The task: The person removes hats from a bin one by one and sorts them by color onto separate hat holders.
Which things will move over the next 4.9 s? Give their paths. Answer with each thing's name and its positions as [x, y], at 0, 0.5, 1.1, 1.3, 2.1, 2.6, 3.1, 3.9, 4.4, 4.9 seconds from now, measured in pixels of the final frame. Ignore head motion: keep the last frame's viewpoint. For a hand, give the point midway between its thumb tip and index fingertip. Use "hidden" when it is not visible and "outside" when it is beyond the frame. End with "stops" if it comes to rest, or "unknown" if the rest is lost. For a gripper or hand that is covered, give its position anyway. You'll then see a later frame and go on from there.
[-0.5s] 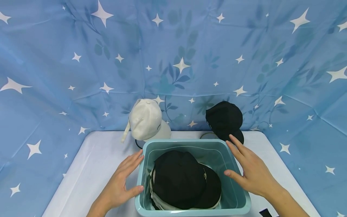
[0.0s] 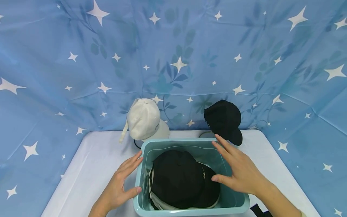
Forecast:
black baseball cap: [183, 180] [183, 180] [183, 180] [183, 180] [183, 180] [183, 180] [183, 180] [183, 181] [186, 177] [188, 171]
right hand: [215, 161] [204, 164] [195, 167] [193, 169] [191, 169] [190, 170] [189, 171] [195, 168] [200, 163] [204, 158]

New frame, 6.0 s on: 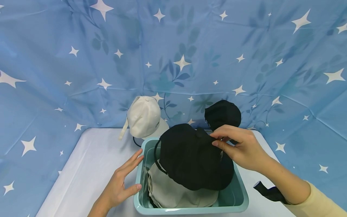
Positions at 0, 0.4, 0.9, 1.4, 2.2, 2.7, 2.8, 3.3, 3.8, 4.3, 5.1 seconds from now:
black baseball cap: [195, 157] [203, 146] [216, 133] [228, 121] [236, 110] [237, 110] [237, 111] [235, 113] [233, 116] [231, 119] [226, 121]
right hand: [216, 142] [227, 132] [240, 117] [255, 105] [259, 91] [258, 91] [257, 92] [254, 96] [251, 100] [248, 103] [245, 107]

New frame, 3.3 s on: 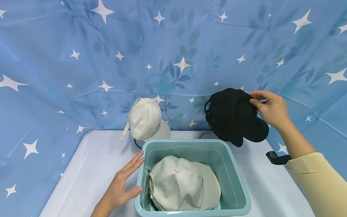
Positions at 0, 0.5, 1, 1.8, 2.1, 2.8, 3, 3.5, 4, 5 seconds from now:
black baseball cap: [236, 115] [234, 117] [232, 120] [227, 122] stops
right hand: [255, 96] [252, 101] [249, 104] [246, 108] [246, 109] [248, 110] [249, 109] [250, 107] [246, 111] [228, 132]

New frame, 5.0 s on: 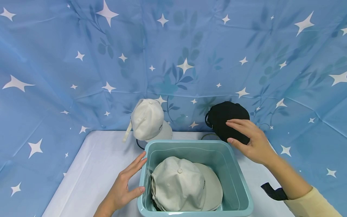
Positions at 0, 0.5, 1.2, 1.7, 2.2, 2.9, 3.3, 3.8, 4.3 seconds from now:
right hand: [231, 133] [220, 143] [207, 157] [201, 165] [195, 172] [193, 177] stops

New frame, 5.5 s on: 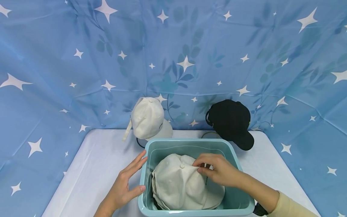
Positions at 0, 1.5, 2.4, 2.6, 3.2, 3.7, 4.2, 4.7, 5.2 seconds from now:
white baseball cap: [187, 181] [192, 175] [196, 162] [197, 157] [194, 140] [192, 123] [182, 110] [172, 100] [162, 100]
right hand: [198, 170] [206, 158] [212, 140] [214, 135] [213, 118] [209, 103] [201, 90] [191, 81] [178, 81]

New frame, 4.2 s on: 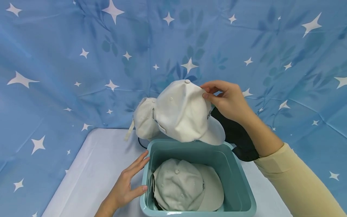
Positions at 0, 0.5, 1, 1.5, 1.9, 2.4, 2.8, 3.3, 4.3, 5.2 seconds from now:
white baseball cap: [187, 112] [176, 101] [166, 100] [160, 105] [158, 108] [155, 112] [154, 115] [152, 118] stops
right hand: [205, 92] [195, 83] [182, 83] [173, 88] [170, 92] [167, 96] [165, 99] [164, 103] [165, 107] [176, 100]

